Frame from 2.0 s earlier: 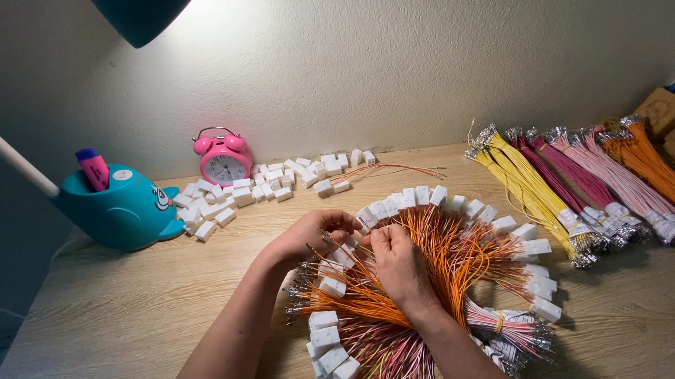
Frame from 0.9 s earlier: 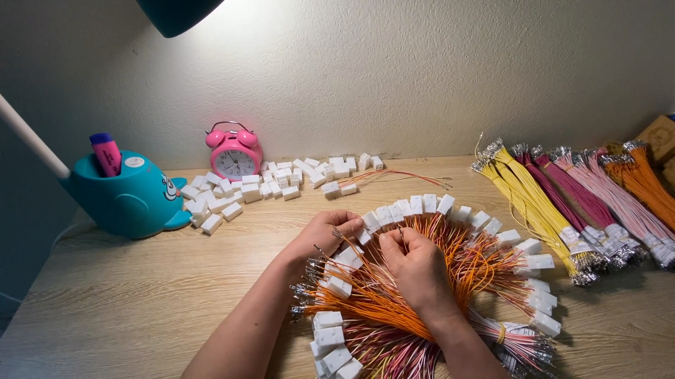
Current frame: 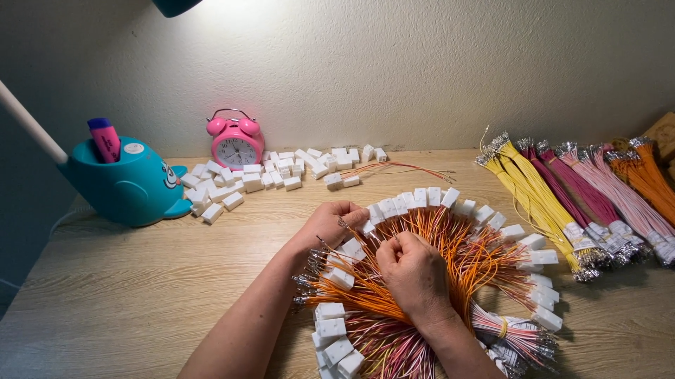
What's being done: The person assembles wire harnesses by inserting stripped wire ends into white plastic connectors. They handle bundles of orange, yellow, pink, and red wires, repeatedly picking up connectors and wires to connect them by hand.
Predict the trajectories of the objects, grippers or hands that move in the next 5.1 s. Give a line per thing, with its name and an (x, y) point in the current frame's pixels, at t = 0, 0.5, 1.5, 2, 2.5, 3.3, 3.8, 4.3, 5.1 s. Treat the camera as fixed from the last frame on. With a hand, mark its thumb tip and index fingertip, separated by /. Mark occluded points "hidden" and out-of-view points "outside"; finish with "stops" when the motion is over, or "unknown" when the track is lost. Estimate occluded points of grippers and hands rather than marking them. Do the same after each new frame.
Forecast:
orange wire with metal terminal: (397, 251) (394, 249) (390, 239) stops
left hand: (368, 213)/(366, 222) (368, 211)/(364, 223) (364, 227)/(365, 226) stops
right hand: (392, 245)/(398, 262) (389, 244)/(394, 261) (380, 241)/(384, 229) (388, 241)/(392, 252) (388, 240)/(391, 249) (382, 241)/(383, 243) stops

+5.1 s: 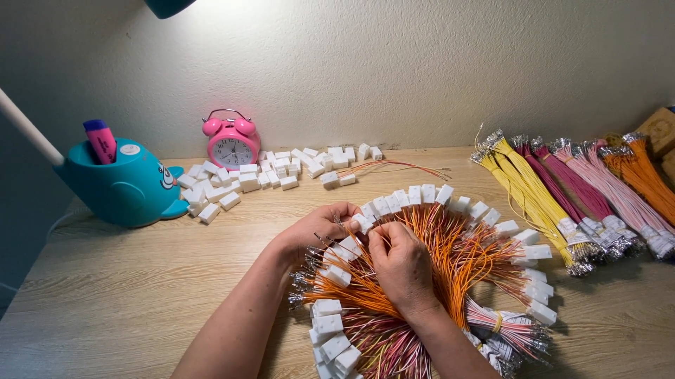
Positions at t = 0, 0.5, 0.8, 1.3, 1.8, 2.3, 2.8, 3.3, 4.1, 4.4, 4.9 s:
white plastic connector: (349, 248) (349, 248) (349, 248) (349, 248) (349, 248) (349, 248) (355, 241) (357, 235) stops
orange wire with metal terminal: (384, 239) (385, 239) (400, 214) hidden hidden hidden hidden hidden hidden hidden hidden
orange wire with metal terminal: hidden hidden hidden hidden hidden hidden hidden (357, 275) (380, 238) stops
left hand: (364, 226)/(362, 225) (367, 226)/(366, 223) (367, 226)/(368, 223) (368, 227)/(368, 215) (366, 230)/(363, 210) (370, 230)/(361, 226) (346, 250)/(364, 234) (352, 241)/(366, 228) (359, 230)/(366, 221) (359, 238)/(366, 223) (359, 242)/(362, 227)
right hand: (376, 234)/(376, 238) (376, 231)/(376, 234) (400, 216)/(393, 213) (369, 233)/(366, 236) (368, 240)/(368, 240) (363, 262)/(362, 257) (371, 255)/(369, 253) (366, 287)/(360, 287) (381, 239)/(380, 241) (384, 246)/(382, 249) (384, 250)/(382, 257)

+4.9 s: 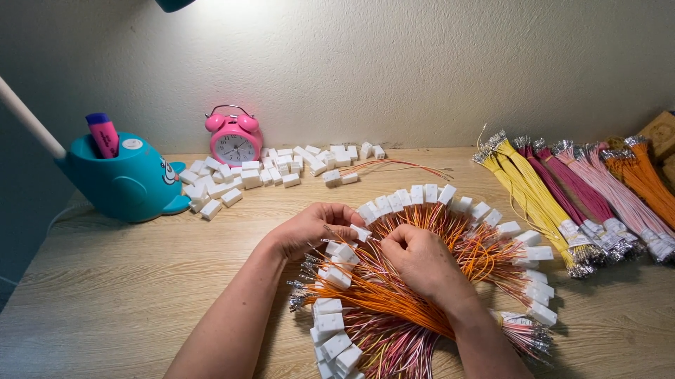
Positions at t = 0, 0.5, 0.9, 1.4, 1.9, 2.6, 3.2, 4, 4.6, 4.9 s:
right hand: (385, 248)/(383, 255) (387, 242)/(384, 255) (380, 241)/(378, 253) (381, 240)/(381, 250) (378, 239)/(378, 248) (375, 241)/(373, 248) (374, 241)/(374, 248) (341, 242)/(344, 239) (377, 232)/(369, 241) (381, 230)/(374, 241)

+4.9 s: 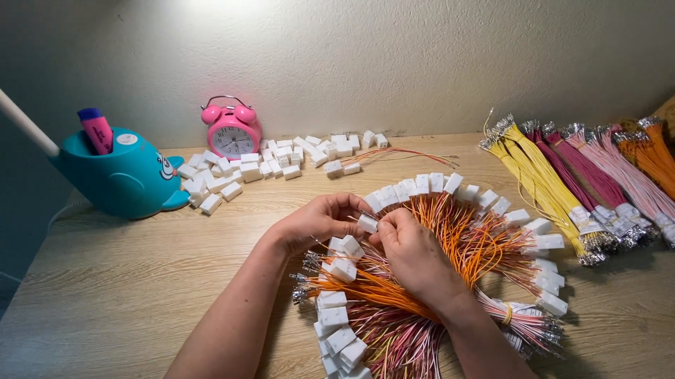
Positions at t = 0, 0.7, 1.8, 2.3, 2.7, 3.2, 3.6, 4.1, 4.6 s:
orange wire with metal terminal: hidden hidden hidden hidden (377, 231) (379, 222) (387, 221) stops
left hand: (367, 237)/(371, 213) (357, 239)/(356, 224) (369, 240)/(374, 229) (363, 239)/(372, 216) (365, 230)/(369, 211) (370, 236)/(369, 224) (361, 231)/(370, 211) (361, 224)/(370, 208) (363, 220)/(371, 212)

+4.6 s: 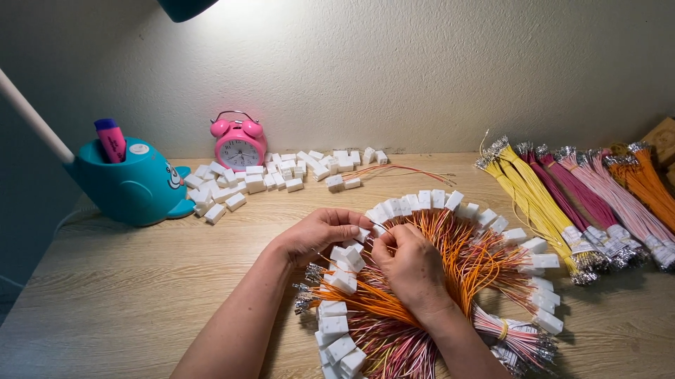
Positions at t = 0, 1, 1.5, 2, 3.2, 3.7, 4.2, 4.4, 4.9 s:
orange wire with metal terminal: (388, 233) (378, 245) (379, 245) (380, 241) (382, 231) (375, 226) (372, 232) (378, 233) (385, 228)
left hand: (364, 233)/(371, 226) (359, 233)/(370, 228) (360, 233)/(367, 225) (361, 232)/(368, 225) (364, 230)/(371, 224) (366, 229)/(371, 220) (367, 230)/(370, 219) (360, 225)/(363, 221) (359, 236)/(353, 220)
right hand: (381, 241)/(385, 249) (375, 242)/(381, 250) (375, 245)/(378, 248) (375, 240)/(376, 245) (381, 232)/(377, 238) (375, 232)/(366, 234) (368, 250)/(363, 245) (376, 247)/(370, 246) (383, 242)/(379, 238)

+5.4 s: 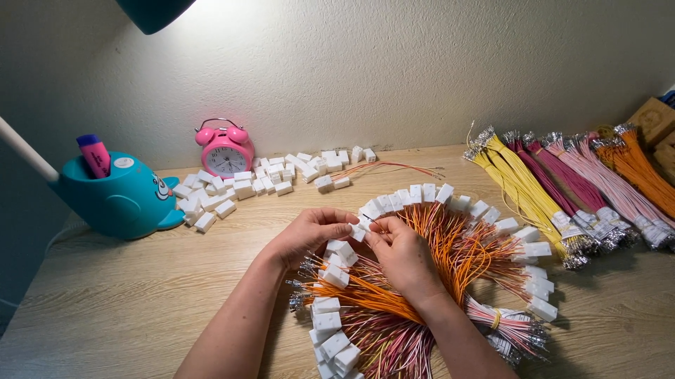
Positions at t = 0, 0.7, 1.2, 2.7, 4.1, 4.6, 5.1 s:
orange wire with metal terminal: (377, 225) (378, 220) (373, 245) (369, 242) (365, 243) (369, 241) (375, 240)
right hand: (371, 234)/(370, 232) (376, 228)/(375, 234) (376, 250)/(381, 265) (371, 247)/(371, 259) (364, 246)/(364, 255) (366, 241)/(367, 249) (367, 246)/(376, 236)

